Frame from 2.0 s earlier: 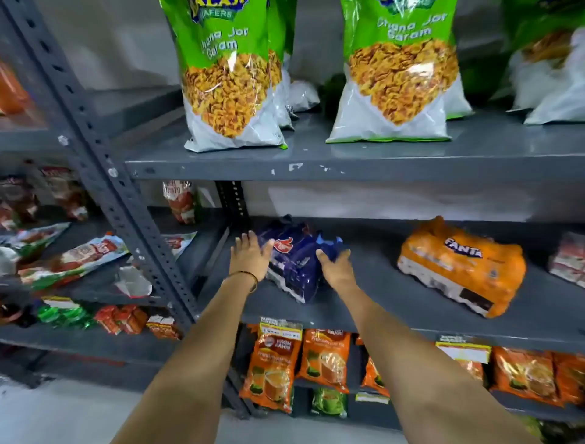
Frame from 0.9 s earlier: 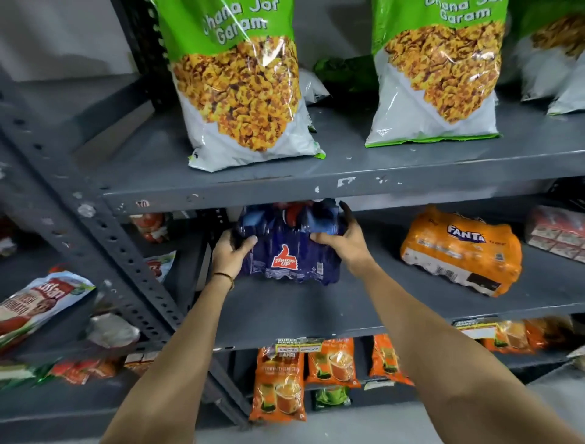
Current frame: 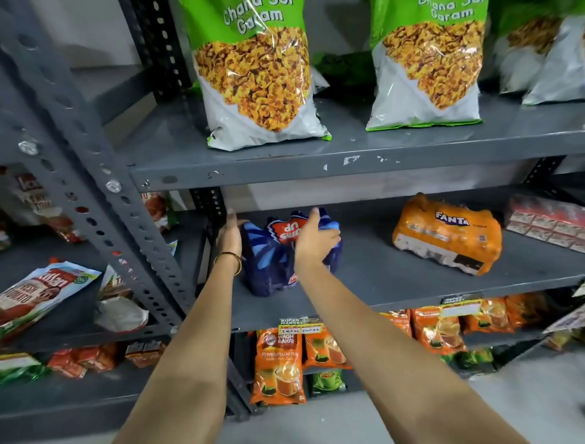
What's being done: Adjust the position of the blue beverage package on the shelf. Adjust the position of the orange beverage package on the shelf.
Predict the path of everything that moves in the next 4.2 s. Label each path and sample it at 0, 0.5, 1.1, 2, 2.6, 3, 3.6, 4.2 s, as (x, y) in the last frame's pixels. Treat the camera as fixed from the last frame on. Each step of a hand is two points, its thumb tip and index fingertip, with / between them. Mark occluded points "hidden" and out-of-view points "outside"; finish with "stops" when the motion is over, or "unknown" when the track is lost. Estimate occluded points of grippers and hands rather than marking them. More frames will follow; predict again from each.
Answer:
blue Thums Up bottle pack: (283, 254) (300, 258) (295, 259) (297, 262) (300, 270) (295, 268) stops
orange Fanta bottle pack: (447, 234) (447, 234) (447, 234) (447, 234) (447, 234) (447, 234) (442, 232) (456, 209)
left hand: (234, 208)/(255, 223) (262, 251)/(276, 254) (224, 248)/(233, 259) (246, 260)/(249, 272) (243, 265)/(247, 276) (330, 193)/(311, 188) (428, 189)/(407, 204) (437, 213)/(406, 197)
right hand: (316, 209)/(331, 230) (271, 221)/(302, 221) (305, 254)/(284, 227) (334, 242)/(340, 246) (340, 247)/(342, 254) (432, 214)/(430, 222) (482, 202)/(489, 223) (488, 203)/(500, 198)

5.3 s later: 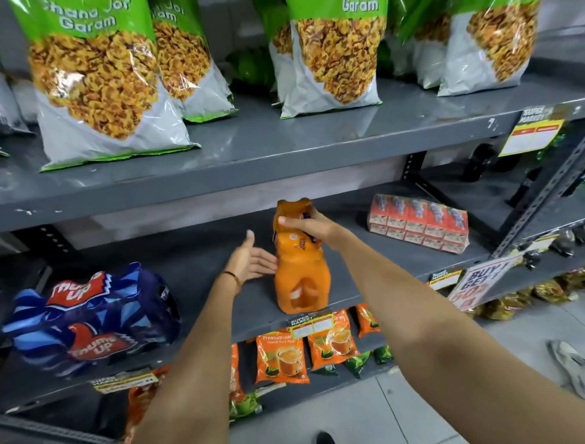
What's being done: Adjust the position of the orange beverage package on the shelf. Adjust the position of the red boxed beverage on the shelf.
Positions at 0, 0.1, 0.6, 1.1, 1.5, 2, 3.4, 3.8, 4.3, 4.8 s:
orange Fanta bottle pack: (300, 257) (302, 256) (293, 258) (295, 256) (300, 269) stops
left hand: (249, 229)/(277, 263) (259, 237)/(289, 270) (239, 231)/(245, 242) (244, 236)/(257, 253) (246, 251)/(261, 264) (247, 220)/(244, 226) (362, 213)/(377, 226) (375, 194)/(384, 216) (384, 202)/(385, 233) (361, 200)/(361, 216)
right hand: (273, 222)/(294, 210) (270, 233)/(288, 212) (292, 250)/(261, 220) (327, 219)/(336, 225) (336, 234)/(347, 236) (375, 217)/(371, 230) (484, 192)/(473, 206) (468, 201)/(478, 215) (423, 204)/(428, 208) (436, 236)/(405, 206)

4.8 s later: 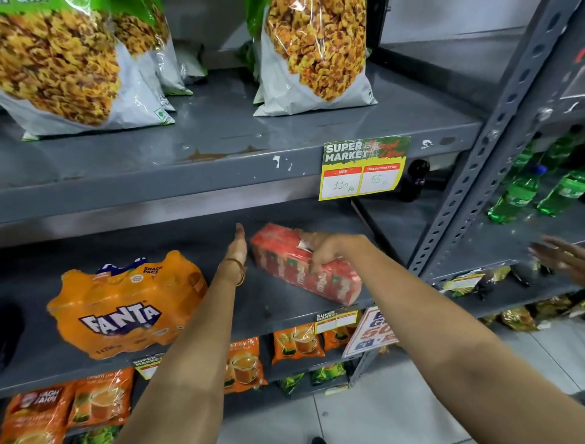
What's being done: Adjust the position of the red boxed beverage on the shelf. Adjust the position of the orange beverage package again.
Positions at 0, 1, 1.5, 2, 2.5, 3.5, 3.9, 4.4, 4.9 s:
orange Fanta bottle pack: (128, 305) (128, 305) (128, 305) (128, 305) (128, 305) (128, 305) (135, 308) (143, 304) (154, 300)
red juice carton pack: (305, 264) (313, 264) (319, 267) (321, 271) (320, 270) (359, 259) stops
left hand: (238, 225)/(252, 240) (265, 258)/(273, 268) (272, 270)/(276, 277) (275, 275)/(279, 282) (276, 277)/(281, 286) (82, 298)/(69, 271) (24, 305)/(67, 303) (57, 297)/(75, 292) (69, 294)/(88, 289)
right hand: (316, 273)/(297, 233) (358, 242)/(360, 248) (372, 247)/(371, 253) (377, 252)/(377, 259) (379, 258)/(376, 267) (220, 283)/(245, 262) (141, 273)/(188, 268) (156, 273)/(187, 270) (168, 273)/(199, 270)

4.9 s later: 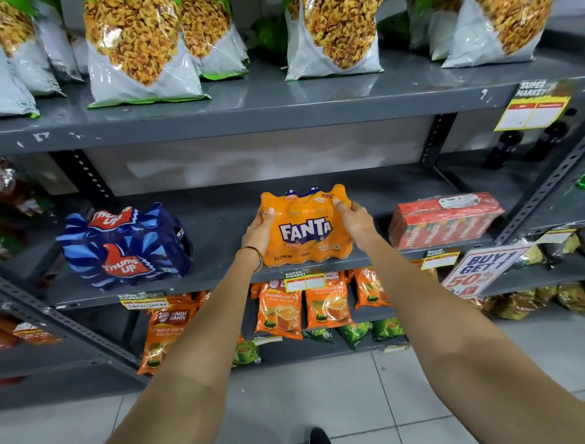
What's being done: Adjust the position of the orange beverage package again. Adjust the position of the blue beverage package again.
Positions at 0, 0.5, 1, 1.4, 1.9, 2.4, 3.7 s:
blue Thums Up bottle pack: (124, 245) (124, 245) (124, 245) (124, 245) (124, 245) (169, 241) (167, 244)
left hand: (271, 206)/(265, 210) (261, 208)/(257, 211) (263, 208)/(259, 212) (261, 207)/(249, 212) (120, 212)/(106, 198) (78, 228)/(78, 226) (67, 230)/(71, 226)
right hand: (337, 197)/(346, 202) (327, 198)/(338, 203) (328, 197)/(337, 203) (325, 191)/(354, 192) (185, 201)/(213, 187) (141, 217)/(167, 208) (144, 225)/(165, 212)

